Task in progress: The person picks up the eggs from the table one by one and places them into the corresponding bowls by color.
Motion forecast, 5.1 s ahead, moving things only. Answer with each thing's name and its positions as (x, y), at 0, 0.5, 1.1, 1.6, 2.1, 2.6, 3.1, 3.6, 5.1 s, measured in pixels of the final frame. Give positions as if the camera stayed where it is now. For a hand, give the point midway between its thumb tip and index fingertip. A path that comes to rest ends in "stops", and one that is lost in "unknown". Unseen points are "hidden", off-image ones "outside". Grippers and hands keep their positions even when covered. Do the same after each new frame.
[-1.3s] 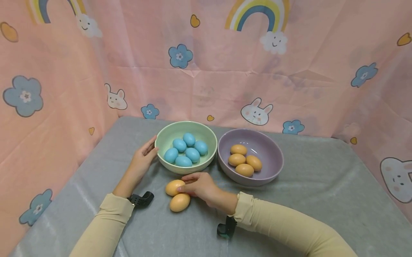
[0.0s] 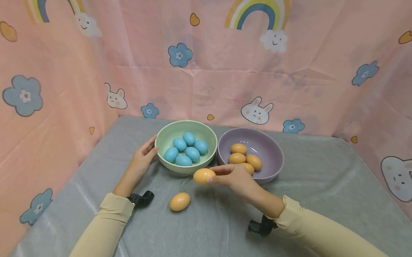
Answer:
orange egg: (204, 176) (227, 157) (249, 144) (252, 146) (250, 150) stops
right hand: (214, 173) (236, 156) (256, 141) (261, 144) (257, 148) (255, 147) (225, 160) (204, 184) (187, 199)

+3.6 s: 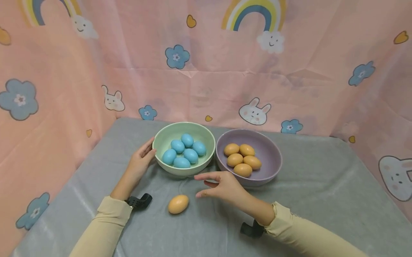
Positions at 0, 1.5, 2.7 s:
orange egg: (178, 204) (178, 205) (219, 155)
right hand: (202, 186) (185, 201) (226, 157)

